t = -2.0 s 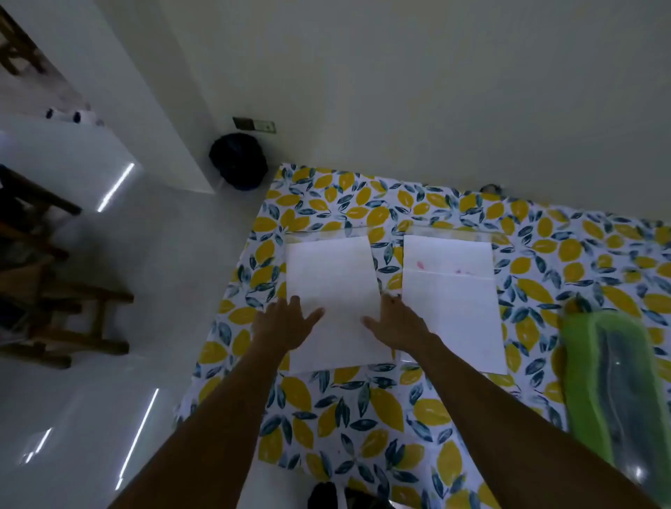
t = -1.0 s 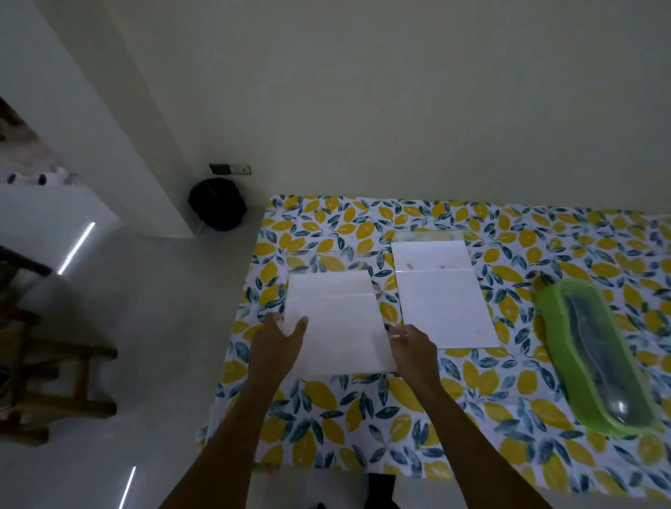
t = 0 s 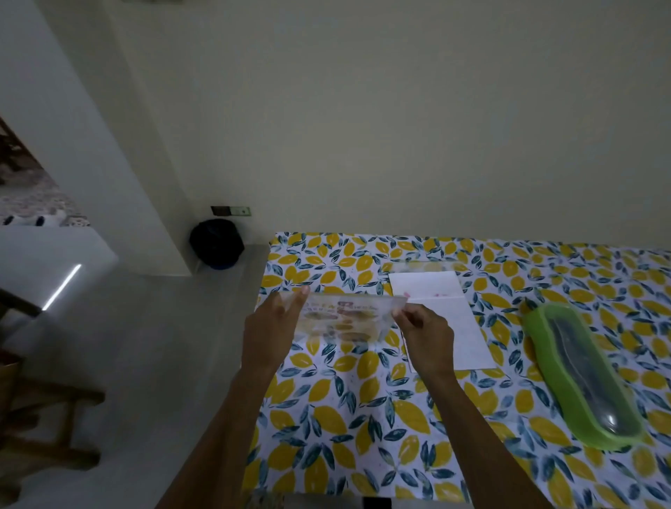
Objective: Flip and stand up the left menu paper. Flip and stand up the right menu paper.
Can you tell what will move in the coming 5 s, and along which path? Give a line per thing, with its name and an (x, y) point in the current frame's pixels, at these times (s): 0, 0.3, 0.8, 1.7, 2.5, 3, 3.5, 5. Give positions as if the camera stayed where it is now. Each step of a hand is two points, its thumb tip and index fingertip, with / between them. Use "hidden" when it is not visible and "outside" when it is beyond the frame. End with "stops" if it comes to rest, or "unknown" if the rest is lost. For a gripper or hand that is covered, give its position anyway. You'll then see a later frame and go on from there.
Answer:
Thai food menu in clear stand: (344, 317) (343, 298) (343, 292) (341, 294) (336, 293) stops
Chinese food menu in clear stand: (442, 314) (442, 314) (442, 314) (442, 314) (442, 314) (442, 314) (442, 314) (518, 385)
left hand: (303, 285)/(289, 315) (309, 248)/(294, 273) (306, 249)/(296, 261) (316, 283)/(297, 268) (423, 338)/(405, 313) (451, 339)/(434, 321) (435, 346)/(412, 338) (493, 377)/(446, 356)
right hand: (395, 313)/(396, 315) (392, 282)/(393, 287) (388, 275)/(390, 282) (395, 293)/(399, 284) (490, 357)/(494, 345) (509, 353)/(511, 342) (490, 351)/(491, 347) (591, 403)/(593, 388)

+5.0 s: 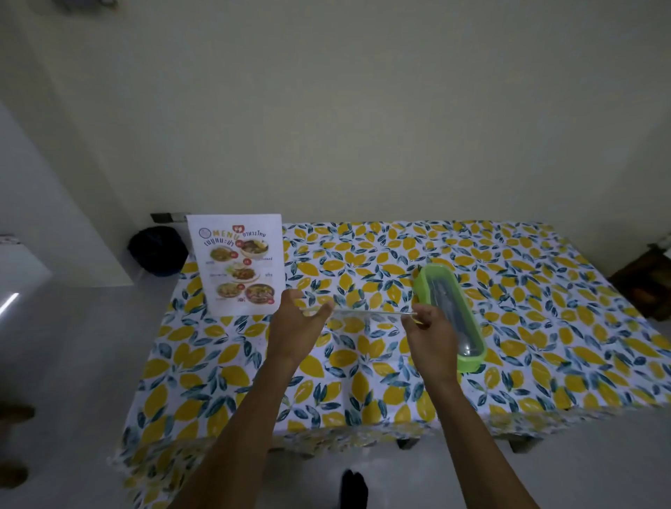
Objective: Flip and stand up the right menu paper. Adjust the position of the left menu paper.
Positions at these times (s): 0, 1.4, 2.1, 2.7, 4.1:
Chinese food menu in clear stand: (363, 312) (352, 266) (351, 267) (351, 268) (359, 266)
left hand: (331, 301)/(304, 294) (324, 230)/(315, 240) (323, 236)/(315, 244) (322, 241)/(314, 248) (203, 254)/(188, 247)
right hand: (405, 313)/(412, 305) (392, 251)/(393, 256) (390, 257)/(393, 262) (390, 264)/(392, 268) (285, 261)/(294, 248)

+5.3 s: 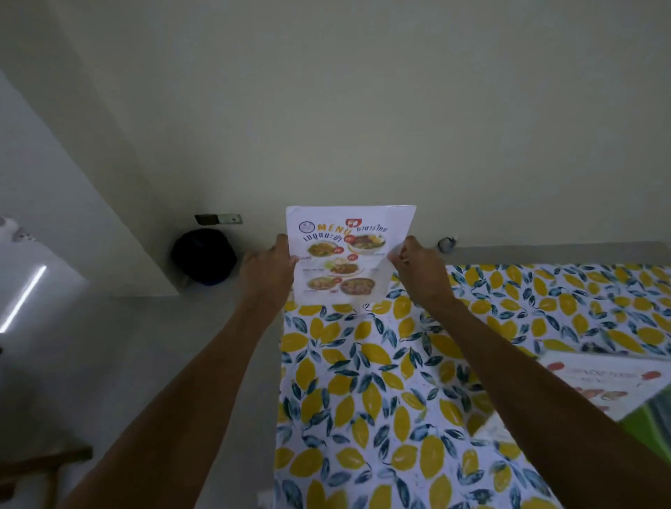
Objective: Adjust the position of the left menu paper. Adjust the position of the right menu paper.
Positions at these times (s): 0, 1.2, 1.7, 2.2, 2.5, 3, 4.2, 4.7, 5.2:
Thai food menu in clear stand: (345, 257) (333, 242) stops
Chinese food menu in clear stand: (582, 394) (582, 394) (582, 394) (582, 394) (582, 394) (582, 394) (573, 378) outside outside
left hand: (295, 256)/(280, 246) (293, 242)/(285, 236) (305, 251)/(278, 240) (369, 340)/(314, 290) (496, 457)/(409, 369) outside/(600, 403) (544, 382)/(509, 356) (644, 319)/(603, 289) outside
right hand: (392, 253)/(406, 254) (369, 257)/(379, 254) (374, 258)/(397, 243) (410, 336)/(430, 288) (518, 451)/(529, 373) outside (630, 389)/(628, 391) outside outside

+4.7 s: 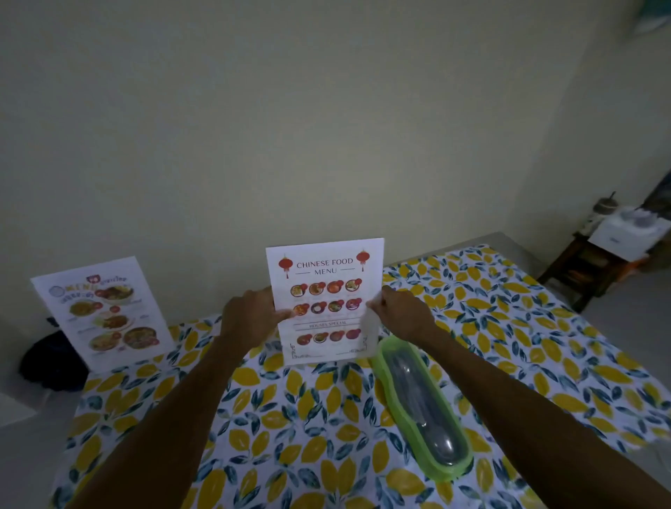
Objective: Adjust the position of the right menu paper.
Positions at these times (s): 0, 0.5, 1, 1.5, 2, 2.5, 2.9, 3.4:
Chinese food menu in clear stand: (327, 302) (434, 271) (512, 260) (517, 249) (504, 231) (485, 222) (478, 220) (479, 219)
left hand: (298, 309)/(281, 293) (409, 276)/(385, 262) (489, 265)/(461, 253) (495, 253)/(474, 243) (497, 233)/(470, 234) (475, 224)/(456, 226) (462, 224)/(449, 229) (473, 220)/(454, 228)
right hand: (368, 300)/(382, 305) (478, 269)/(488, 275) (555, 258)/(564, 262) (556, 247)/(564, 250) (529, 224)/(535, 229) (508, 219)/(512, 224) (500, 217)/(504, 224) (505, 219)/(503, 222)

